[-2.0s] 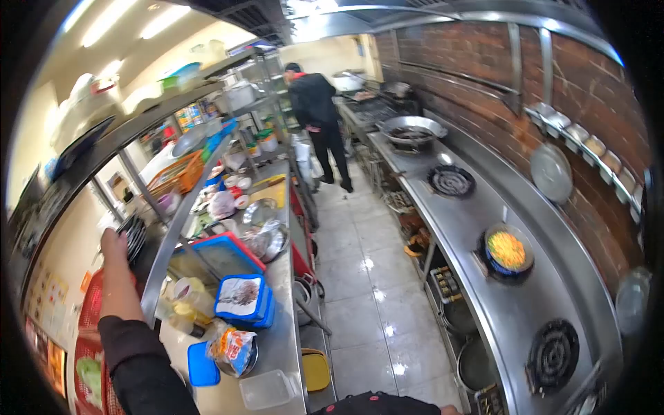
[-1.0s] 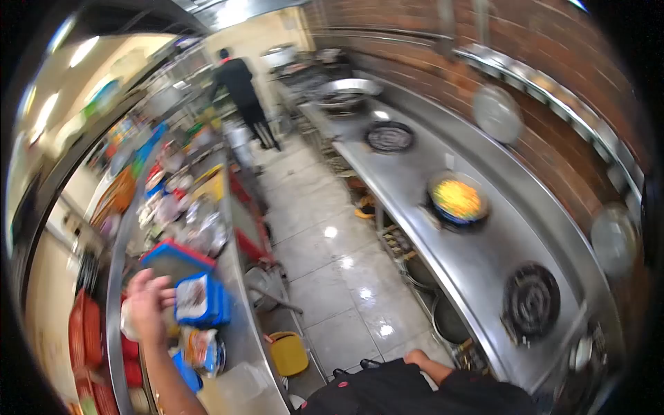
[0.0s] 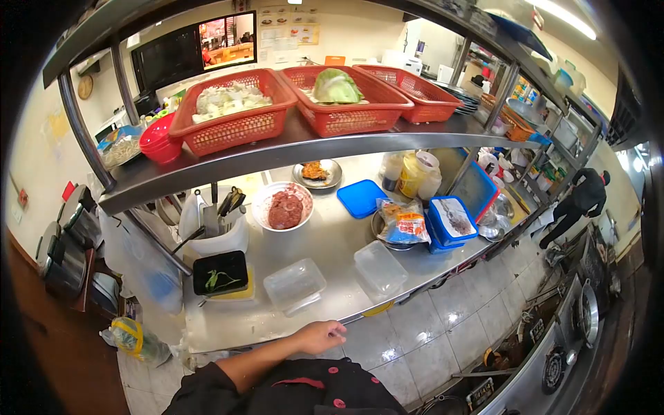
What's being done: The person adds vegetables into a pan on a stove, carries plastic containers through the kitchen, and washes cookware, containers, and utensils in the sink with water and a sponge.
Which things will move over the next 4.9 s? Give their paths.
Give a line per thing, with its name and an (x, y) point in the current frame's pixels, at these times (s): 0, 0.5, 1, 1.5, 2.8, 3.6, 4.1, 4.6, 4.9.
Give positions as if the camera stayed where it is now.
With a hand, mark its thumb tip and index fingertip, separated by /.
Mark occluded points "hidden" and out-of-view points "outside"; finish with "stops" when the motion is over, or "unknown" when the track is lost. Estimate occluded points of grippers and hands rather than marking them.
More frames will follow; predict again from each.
left hand: (342, 341)/(342, 331) (283, 354)/(287, 347) (289, 222)/(290, 223) (296, 211)/(295, 210) outside outside/(360, 414) (304, 365)/(302, 361) (375, 358)/(369, 354) (405, 348)/(398, 346)
right hand: (376, 396)/(375, 397) outside outside (367, 409)/(367, 411) outside outside outside outside outside

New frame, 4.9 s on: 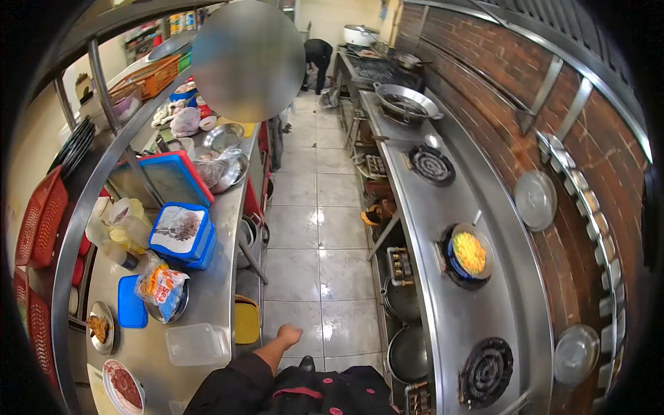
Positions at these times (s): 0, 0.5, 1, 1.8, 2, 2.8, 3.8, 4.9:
clear rectangular plastic container: (197, 344) (197, 344) (197, 344) (197, 344) (197, 344) (156, 358) (169, 334) hidden
left hand: (300, 332)/(296, 335) (271, 309)/(274, 315) (274, 345)/(275, 351) outside outside outside (226, 411)/(226, 411) outside
right hand: (383, 398)/(382, 399) (376, 329)/(380, 329) (339, 243)/(339, 248) (238, 310)/(241, 311) (210, 331)/(214, 332) (160, 334)/(164, 338) (180, 310)/(181, 313) (86, 305)/(88, 306)

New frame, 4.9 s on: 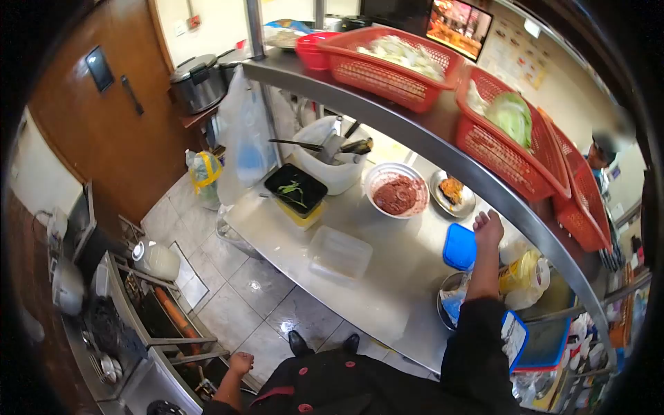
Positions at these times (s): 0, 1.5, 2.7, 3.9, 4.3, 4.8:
steel ladle with dark handle: hidden hidden (87, 208) (87, 208) (80, 215) (72, 224)
left hand: (253, 356)/(253, 359) (153, 311)/(153, 314) (100, 228)/(101, 229) (59, 223)/(56, 228) (66, 210)/(66, 214) (65, 224)/(70, 229)
right hand: (490, 210)/(487, 211) (166, 234)/(168, 236) (196, 205)/(199, 204) (79, 188)/(79, 187) (57, 206)/(57, 207) (58, 230)/(59, 233)

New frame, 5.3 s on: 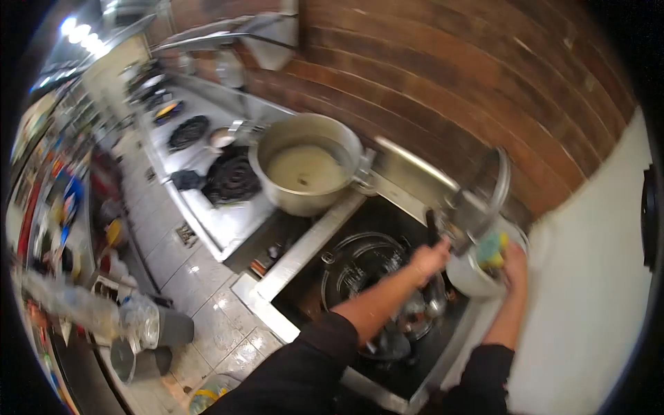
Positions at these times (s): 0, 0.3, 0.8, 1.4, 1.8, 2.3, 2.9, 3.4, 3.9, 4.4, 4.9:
steel ladle with dark handle: (434, 259) (427, 257) (406, 260) (413, 250) (402, 235) (407, 223) (412, 222) (410, 225) (418, 224) (420, 230) (430, 267)
yellow and green sponge: (492, 250) (421, 268) (436, 284) (427, 283) (427, 273) (421, 286) (419, 285) (423, 283) (427, 281) (432, 279) (415, 297)
left hand: (448, 237)/(446, 259) (440, 237)/(444, 253) (417, 223)/(417, 245) (427, 209)/(426, 226) (439, 241)/(430, 254) (438, 229)/(433, 243) (446, 233)/(437, 247) (443, 221)/(433, 237) (448, 228)/(442, 242) (450, 236)/(447, 249) (456, 254)/(449, 260)
right hand: (501, 246)/(494, 247) (434, 277)/(434, 271) (451, 285)/(447, 281) (429, 286)/(438, 281) (435, 273)/(435, 277) (426, 292)/(426, 296) (442, 297)/(440, 294) (434, 292)/(433, 282) (433, 295)/(430, 297) (432, 287)/(433, 286) (413, 302)/(421, 297)

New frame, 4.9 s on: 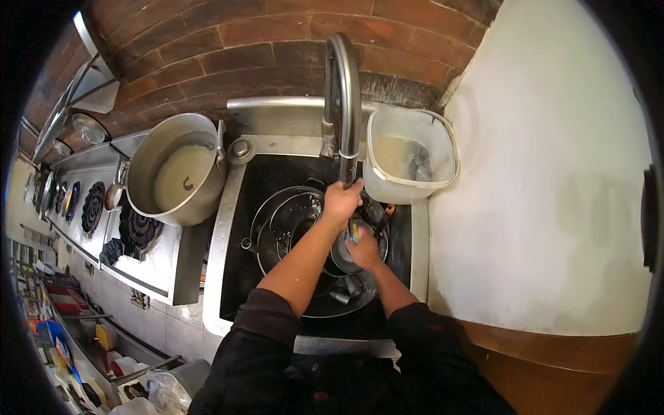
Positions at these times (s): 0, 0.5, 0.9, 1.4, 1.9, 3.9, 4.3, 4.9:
steel ladle with dark handle: (349, 197) (345, 214) (344, 197) (361, 218) (356, 182) (154, 202) (163, 208) (163, 208)
yellow and green sponge: (355, 230) (383, 197) (390, 157) stops
left hand: (358, 175)/(354, 186) (361, 186)/(359, 196) (357, 177)/(357, 178) (339, 150)/(339, 142) (349, 195)/(345, 187) (117, 240)/(122, 233) (189, 294)/(187, 285) (231, 313)/(230, 310)
right hand: (349, 242)/(356, 232) (378, 194)/(387, 185) (360, 208)/(362, 185) (340, 224)/(345, 233) (339, 196)/(332, 196) (336, 273)/(341, 282) (329, 285)/(332, 283) (287, 303)/(303, 295)

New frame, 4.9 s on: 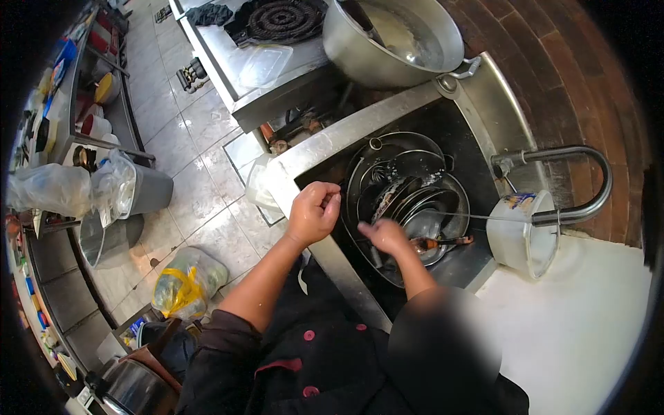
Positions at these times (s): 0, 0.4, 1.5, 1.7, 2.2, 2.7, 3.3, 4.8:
metal wok: (407, 233) (380, 241) (507, 231) (463, 219) (450, 221) (441, 220) stops
steel wool scourer: (527, 246) (527, 246) (527, 246) (535, 244) (558, 240) (452, 205) (426, 185) (424, 184)
left hand: (337, 196)/(335, 191) (337, 193)/(336, 189) (534, 175)/(521, 191) (459, 159)/(455, 170) (452, 167)/(446, 168) (440, 168)/(424, 179) (429, 163)/(421, 175) (427, 174)/(421, 185)
right hand: (362, 229)/(376, 235) (407, 249)/(421, 252) (544, 237)/(541, 241) (518, 239)/(518, 241) (563, 241)/(562, 239) (451, 204)/(460, 205) (409, 198)/(422, 193) (420, 194)/(428, 193)

